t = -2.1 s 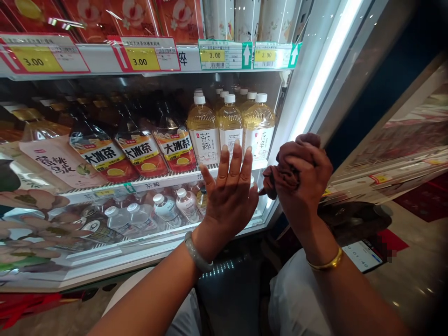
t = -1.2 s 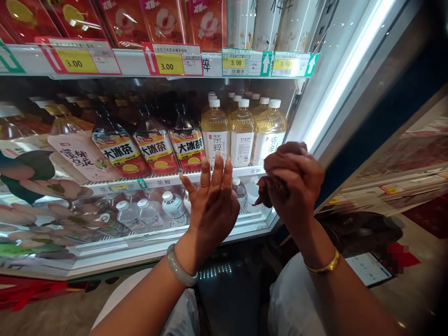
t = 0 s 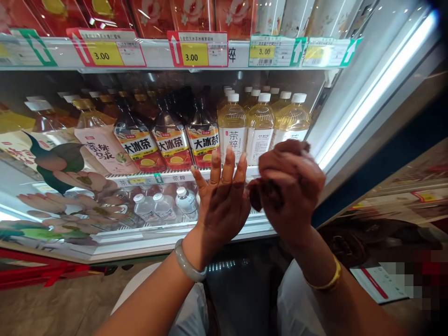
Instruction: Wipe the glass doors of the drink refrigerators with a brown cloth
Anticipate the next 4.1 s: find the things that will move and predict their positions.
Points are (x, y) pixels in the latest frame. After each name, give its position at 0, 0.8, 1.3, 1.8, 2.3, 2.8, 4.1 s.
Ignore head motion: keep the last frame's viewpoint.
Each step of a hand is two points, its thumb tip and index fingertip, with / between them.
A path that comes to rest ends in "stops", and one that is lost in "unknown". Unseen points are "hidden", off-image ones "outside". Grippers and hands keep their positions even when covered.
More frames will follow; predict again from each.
brown cloth: (273, 179) (265, 181) (276, 182) (275, 183) (291, 178) (294, 177) (288, 167)
left hand: (242, 192)/(244, 158) (232, 193)/(234, 159) (240, 195)/(246, 162) (244, 196)/(250, 163) (245, 196)/(251, 163) (253, 191)/(256, 159) (273, 188)/(277, 152)
right hand: (259, 185)/(263, 177) (255, 190)/(257, 184) (267, 190)/(270, 183) (267, 191)/(269, 186) (274, 187)/(280, 178) (275, 184)/(282, 174) (278, 188)/(274, 181)

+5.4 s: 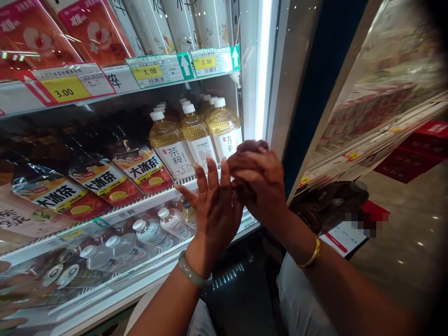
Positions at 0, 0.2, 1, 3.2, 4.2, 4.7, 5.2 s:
brown cloth: (246, 170) (245, 174) (237, 174) hidden (242, 183) (241, 181) (237, 182)
left hand: (232, 194)/(223, 163) (236, 192)/(227, 161) (221, 197)/(209, 170) (202, 203)/(189, 175) (206, 205)/(198, 177) (207, 205)/(198, 179) (214, 206)/(202, 181)
right hand: (239, 182)/(235, 174) (239, 187)/(234, 184) (233, 189)/(229, 181) unknown

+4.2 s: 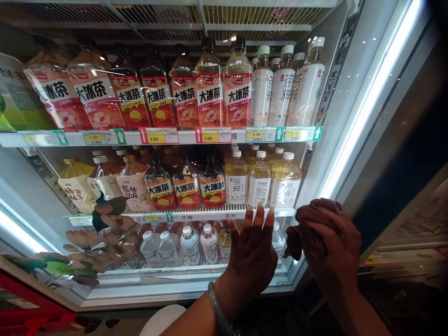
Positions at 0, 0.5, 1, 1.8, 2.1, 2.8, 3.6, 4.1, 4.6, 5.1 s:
brown cloth: (305, 233) (305, 232) (299, 230) (291, 227) (291, 227) (290, 226) (321, 224) (315, 225) (312, 227) (308, 228)

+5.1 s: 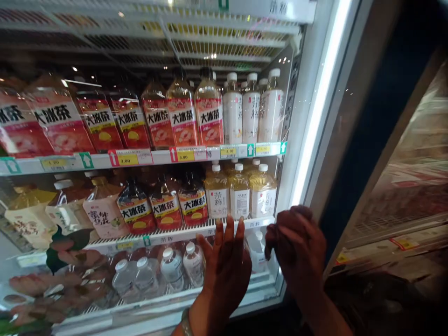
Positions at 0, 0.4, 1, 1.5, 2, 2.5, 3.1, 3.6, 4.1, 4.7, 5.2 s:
brown cloth: (283, 238) (294, 205) (298, 169) (314, 130) (327, 107) (338, 88) (330, 111) (332, 91) (333, 58) (348, 20) outside
left hand: (244, 247)/(242, 225) (257, 218)/(254, 195) (279, 179)/(286, 137) (298, 152)/(314, 98) (297, 136)/(312, 78) (298, 122)/(311, 57) (299, 121)/(307, 59) (312, 107)/(319, 46) (309, 85)/(315, 21) (313, 61)/outside (309, 33)/outside
right hand: (276, 239)/(278, 232) (286, 212)/(290, 199) (290, 184)/(286, 170) (304, 157)/(300, 141) (321, 121)/(320, 99) (331, 103)/(333, 77) (325, 115)/(326, 94) (317, 114)/(313, 95) (317, 84)/(311, 71) (335, 42)/(333, 22) (334, 12)/outside

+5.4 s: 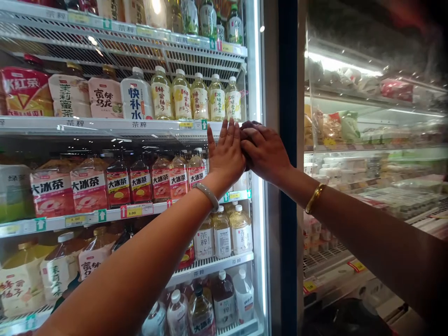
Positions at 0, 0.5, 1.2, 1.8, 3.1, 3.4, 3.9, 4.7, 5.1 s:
brown cloth: (248, 140) (249, 135) (260, 117) (227, 125) (197, 105) (195, 121) (178, 98) (144, 99) (150, 105)
left hand: (241, 148)/(240, 123) (243, 141)/(242, 116) (244, 130)/(240, 104) (220, 124)/(218, 97) (185, 125)/(181, 95) (171, 127)/(167, 96) (158, 128)/(151, 94) (130, 118)/(113, 81) (129, 124)/(117, 87)
right hand: (243, 147)/(238, 142) (245, 142)/(240, 135) (254, 125)/(254, 111) (226, 132)/(219, 123) (197, 114)/(194, 97) (191, 123)/(185, 115) (167, 102)/(171, 92) (135, 106)/(138, 95) (142, 110)/(146, 101)

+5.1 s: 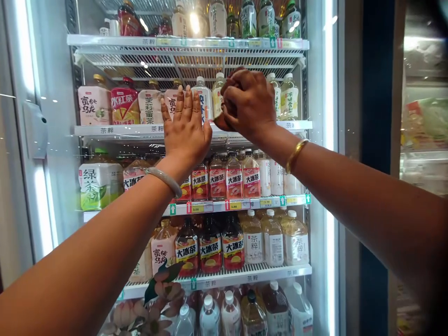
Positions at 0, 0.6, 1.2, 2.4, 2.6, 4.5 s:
brown cloth: (228, 105) (215, 108) (210, 131) (219, 157) (220, 140) hidden
left hand: (209, 123)/(203, 90) (206, 129)/(199, 96) (203, 141)/(198, 111) (200, 163)/(195, 135) (201, 164)/(197, 135) (130, 141)/(141, 120)
right hand: (222, 109)/(224, 101) (206, 111)/(211, 107) (208, 138)/(205, 132) (221, 165)/(213, 162) (217, 145)/(212, 140) unknown

